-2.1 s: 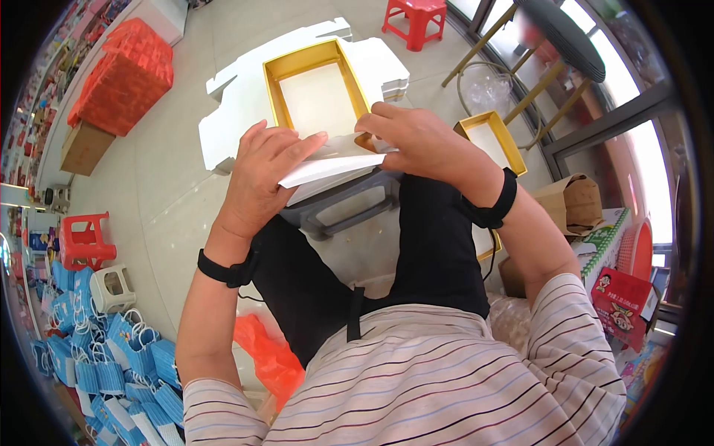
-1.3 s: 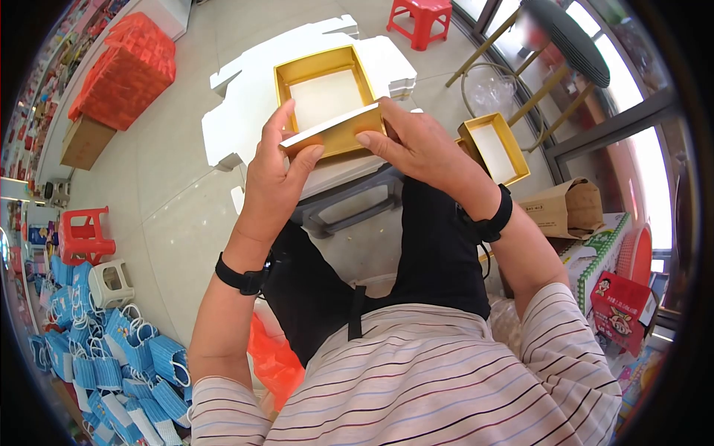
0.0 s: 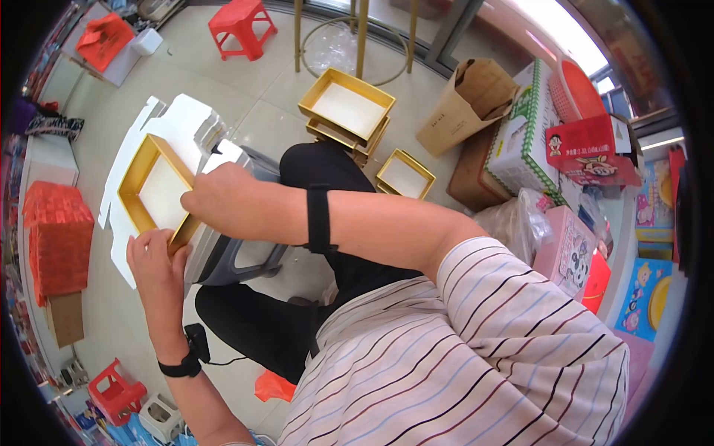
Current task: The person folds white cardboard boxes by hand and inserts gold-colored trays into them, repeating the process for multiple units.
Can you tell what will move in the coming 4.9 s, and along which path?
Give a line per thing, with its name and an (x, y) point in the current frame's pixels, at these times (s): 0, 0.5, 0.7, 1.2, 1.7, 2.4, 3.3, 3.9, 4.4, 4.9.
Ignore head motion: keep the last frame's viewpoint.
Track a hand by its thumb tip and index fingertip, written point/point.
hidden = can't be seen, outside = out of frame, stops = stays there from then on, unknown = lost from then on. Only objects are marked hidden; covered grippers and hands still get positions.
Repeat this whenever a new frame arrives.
gold cardboard tray with white base: (163, 194) (182, 162) (334, 65) (428, 161) (412, 173) (407, 174) (400, 178) stops
left hand: (177, 248)/(168, 234) (196, 245)/(192, 225) (199, 242)/(187, 220) (193, 291)/(184, 278) (213, 302)/(206, 289) (229, 301)/(224, 289) (250, 353)/(244, 346) (245, 353)/(237, 347) (245, 346)/(238, 340) (220, 371)/(211, 366)
right hand: (214, 213)/(208, 207) (255, 210)/(249, 205) (357, 141)/(347, 120) (420, 195)/(422, 197) (405, 202)/(409, 207) (402, 207)/(405, 206) (505, 305)/(512, 309) (424, 239)/(424, 231) (529, 325)/(517, 315) (478, 293)/(496, 290)

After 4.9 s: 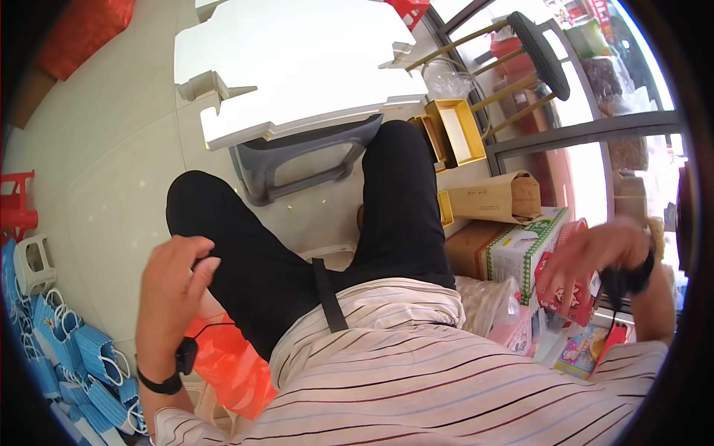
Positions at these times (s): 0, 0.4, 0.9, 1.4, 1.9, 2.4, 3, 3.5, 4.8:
white and gold cardboard box blank: (303, 58) (303, 58) (298, 38) (297, 34) stops
left hand: (208, 262)/(202, 247) (93, 96)/(98, 90) (277, 135)/(275, 91) (275, 92)/(270, 85) (274, 52)/(250, 65) (272, 55)/(238, 67) (274, 56)/(245, 68) (274, 56)/(247, 65) (289, 53)/(263, 56)
right hand: (564, 281)/(546, 298) outside (353, 119)/(335, 77) (366, 95)/(352, 72) (358, 43)/(367, 46) (347, 49)/(354, 47) (346, 49)/(353, 47) (345, 49)/(354, 45) (346, 48)/(352, 40)

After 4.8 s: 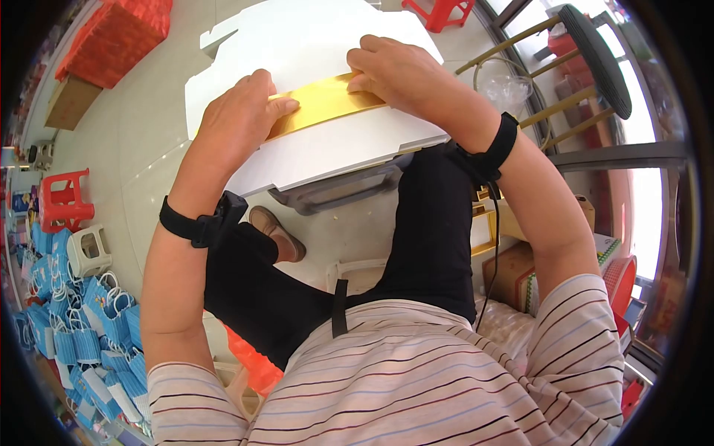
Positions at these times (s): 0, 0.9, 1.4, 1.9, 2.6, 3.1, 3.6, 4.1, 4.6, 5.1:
white and gold cardboard box blank: (310, 58) (306, 52) (306, 36) (302, 37) (287, 48) (291, 52) (289, 43) (300, 105) (307, 114) (328, 84)
left hand: (290, 101)/(265, 106) (277, 120)/(285, 102) (281, 87)/(269, 80) (282, 108)/(308, 86) (240, 145)/(252, 114) (291, 96)/(289, 62) (302, 81)/(300, 67) (210, 161)/(206, 153) (215, 153)/(210, 135) (295, 196)/(300, 162)
right hand: (352, 85)/(360, 72) (370, 92)/(367, 89) (361, 61)/(353, 55) (345, 105)/(328, 84) (421, 96)/(413, 75) unknown

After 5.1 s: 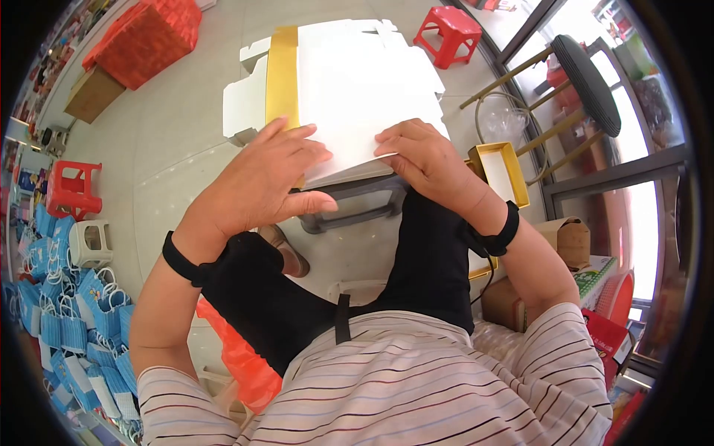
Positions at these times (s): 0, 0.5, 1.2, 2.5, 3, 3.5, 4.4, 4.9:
white and gold cardboard box blank: (351, 98) (353, 89) (355, 90) (355, 89) (352, 82) (348, 73) stops
left hand: (316, 186)/(324, 158) (325, 142)/(310, 136) (325, 136)/(312, 128) (321, 162)/(324, 144) (313, 145)/(315, 132) (313, 122)/(299, 115) (293, 161)/(308, 130) (317, 161)/(325, 129)
right hand: (395, 160)/(382, 151) (383, 138)/(391, 136) (388, 132)/(392, 128) (379, 151)/(379, 137) (377, 135)/(372, 123) (373, 110)/(375, 90) (372, 148)/(373, 118) (359, 153)/(362, 123)

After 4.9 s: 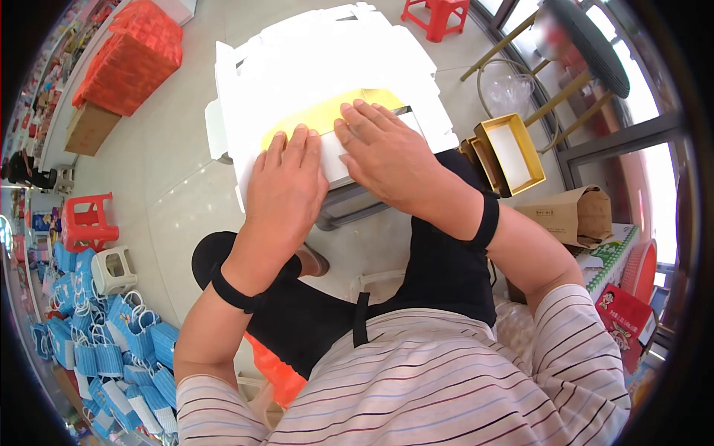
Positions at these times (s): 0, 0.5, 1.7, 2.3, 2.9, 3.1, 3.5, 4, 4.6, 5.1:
white and gold cardboard box blank: (329, 74) (329, 68) (336, 109) (319, 97) (321, 95) (318, 94) (317, 94) (317, 93) (319, 82) (319, 79)
left hand: (308, 170)/(310, 136) (290, 150)/(278, 125) (337, 204)/(341, 169) (304, 156)/(286, 159) (297, 153)/(279, 154) (296, 150)/(276, 151) (295, 145)/(273, 153) (298, 150)/(275, 152) (309, 174)/(303, 151) (305, 176)/(303, 155)
right hand: (350, 155)/(349, 122) (388, 138)/(385, 113) (379, 177)/(364, 165) (372, 124)/(384, 114) (364, 126)/(380, 118) (362, 121)/(376, 114) (361, 126)/(372, 112) (363, 128)/(370, 106) (363, 158)/(364, 130) (368, 161)/(368, 137)

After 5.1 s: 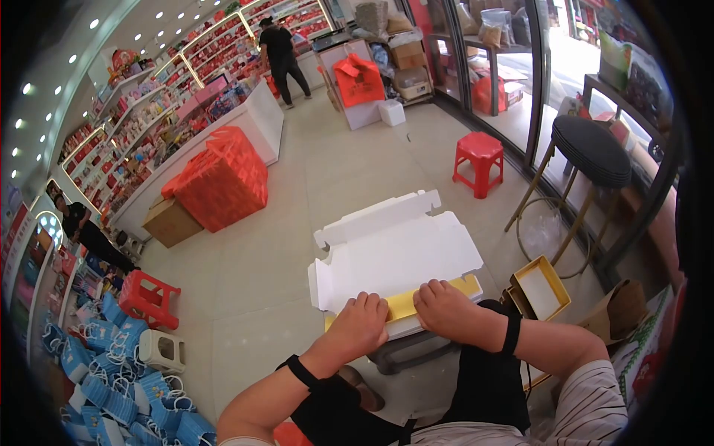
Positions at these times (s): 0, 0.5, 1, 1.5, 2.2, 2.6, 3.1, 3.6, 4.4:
left hand: (379, 326)/(379, 311) (378, 320)/(378, 305) (373, 326)/(371, 305) (371, 304)/(360, 300) (377, 299)/(357, 305) (382, 315)/(377, 304) (385, 322)/(387, 303) (383, 318)/(388, 300) (389, 316)/(386, 298)
right hand: (423, 317)/(424, 299) (430, 305)/(424, 294) (430, 301)/(421, 293) (425, 312)/(421, 293) (421, 315)/(419, 291) (421, 314)/(418, 293) (415, 318)/(415, 297) (421, 311)/(420, 294) (428, 302)/(426, 284)

